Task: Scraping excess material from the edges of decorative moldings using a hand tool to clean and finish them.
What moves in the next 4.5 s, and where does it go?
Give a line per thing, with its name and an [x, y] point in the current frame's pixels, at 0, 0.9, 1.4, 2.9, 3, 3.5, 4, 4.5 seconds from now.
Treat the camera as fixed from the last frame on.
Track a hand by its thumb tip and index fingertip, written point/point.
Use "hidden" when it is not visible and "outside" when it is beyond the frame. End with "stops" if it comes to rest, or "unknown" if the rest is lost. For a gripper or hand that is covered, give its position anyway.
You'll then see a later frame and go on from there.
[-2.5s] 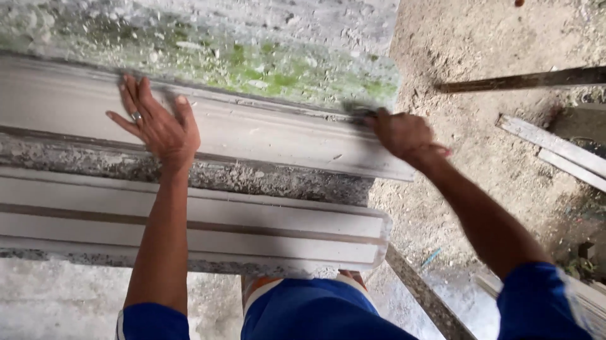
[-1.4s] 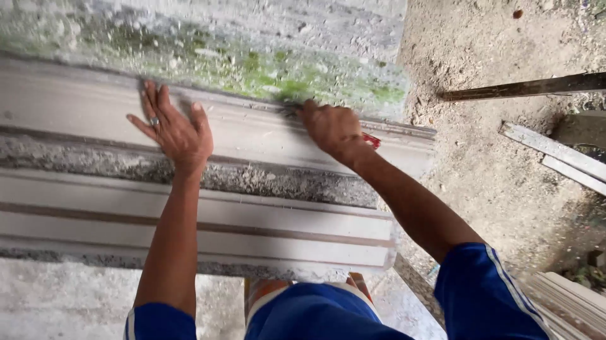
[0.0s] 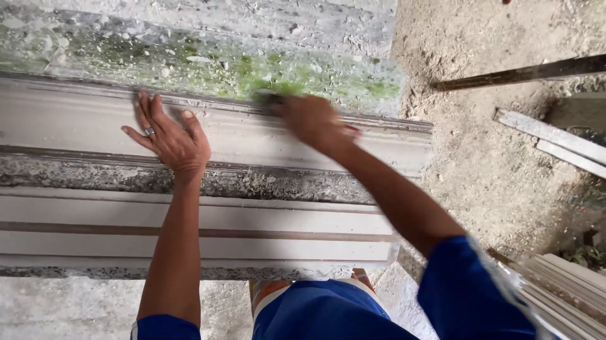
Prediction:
red-handled metal scraper: [289, 108] [276, 118] [321, 127] [167, 108] [180, 114] outside outside outside
left hand: [188, 110]/[158, 94] [117, 107]/[77, 107] [115, 117]/[81, 114] outside outside outside outside outside
right hand: [285, 114]/[294, 121] [260, 129]/[265, 120] [307, 133]/[306, 121] [149, 121]/[161, 112] [165, 122]/[174, 108] outside outside outside

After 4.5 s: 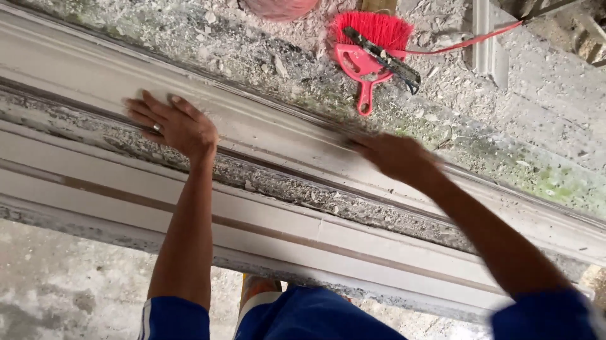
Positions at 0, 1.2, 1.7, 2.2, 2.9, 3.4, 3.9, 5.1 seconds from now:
red-handled metal scraper: [369, 144] [335, 137] [134, 54] [281, 119] [261, 114] outside outside [85, 53]
left hand: [173, 97]/[142, 94] [28, 39]/outside [13, 40]/outside [5, 37]/outside [9, 41]/outside [4, 43]/outside outside outside
right hand: [356, 150]/[352, 142] [319, 139]/[321, 127] [113, 62]/[114, 57] [271, 123]/[261, 113] [245, 120]/[253, 107] outside outside [74, 56]/[73, 36]

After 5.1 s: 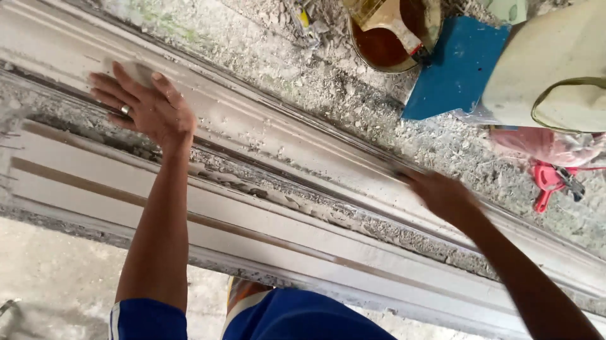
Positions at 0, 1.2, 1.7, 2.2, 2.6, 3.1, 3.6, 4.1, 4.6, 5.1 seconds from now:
red-handled metal scraper: [417, 180] [155, 54] [284, 121] [120, 42] outside outside [112, 33] [85, 3] [249, 91] [219, 79]
left hand: [157, 73]/[104, 66] [169, 84]/[121, 69] outside outside outside outside outside outside outside outside
right hand: [402, 179]/[390, 158] [127, 57]/[142, 53] [267, 120]/[273, 109] [106, 40]/[100, 21] outside/[55, 19] outside [122, 45]/[94, 21] [90, 9]/[94, 8] [218, 86]/[245, 97] [205, 87]/[219, 93]

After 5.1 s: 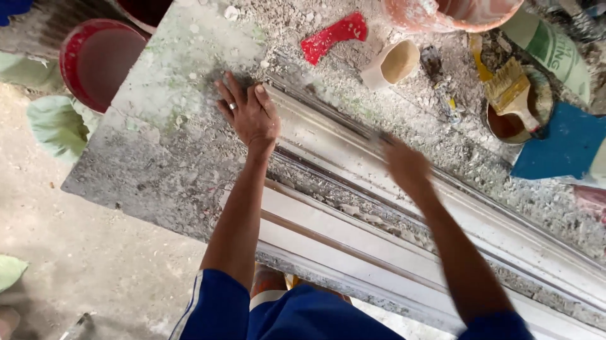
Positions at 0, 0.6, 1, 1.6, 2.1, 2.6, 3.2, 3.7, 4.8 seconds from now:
red-handled metal scraper: [390, 145] [287, 83] [110, 173] [88, 176] [100, 196] [284, 150] [312, 120] [471, 211] [564, 259]
left hand: [258, 88]/[257, 85] [251, 92]/[238, 78] [48, 146]/[55, 143] [62, 166]/[100, 156] [74, 166]/[108, 160] [56, 201]/[50, 202] [25, 149]/outside [189, 130]/[180, 132] [500, 239]/[492, 200]
right hand: [380, 151]/[384, 154] [275, 85]/[284, 82] [135, 183]/[125, 173] [69, 175]/[95, 185] [74, 176]/[104, 190] [296, 137]/[272, 150] [345, 121]/[333, 119] [499, 203]/[480, 205] [591, 253]/[574, 253]

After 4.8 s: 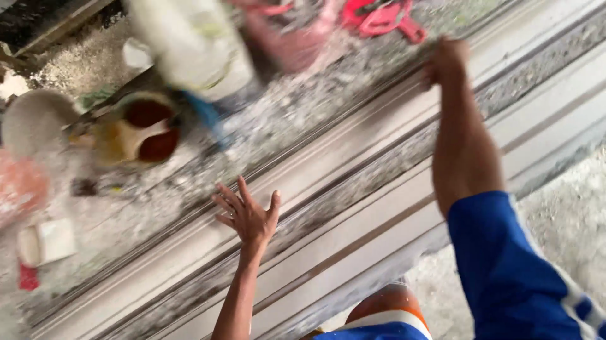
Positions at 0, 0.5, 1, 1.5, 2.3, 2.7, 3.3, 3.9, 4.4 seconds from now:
red-handled metal scraper: [436, 64] [334, 129] [389, 89] outside outside outside outside outside outside
left hand: [278, 190]/[239, 176] [313, 170]/[275, 157] [317, 156]/[278, 145] [399, 85]/[374, 75] [474, 12]/[441, 17] [477, 14]/[453, 13] outside outside outside
right hand: [440, 33]/[433, 49] [342, 109]/[344, 109] [405, 54]/[399, 65] outside outside outside outside outside outside

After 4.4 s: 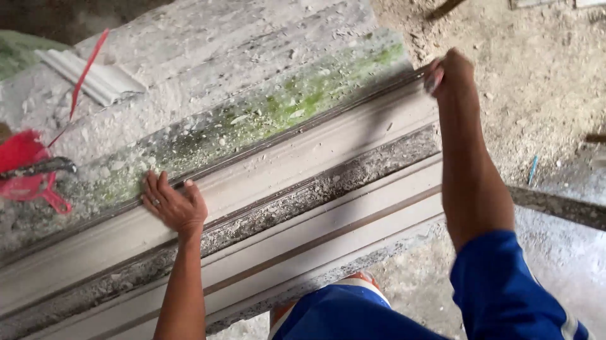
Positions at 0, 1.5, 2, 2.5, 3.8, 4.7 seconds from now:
red-handled metal scraper: [437, 76] outside outside outside outside outside
left hand: [189, 181]/[164, 174] outside unknown
right hand: [452, 56]/[439, 65] outside outside outside outside outside

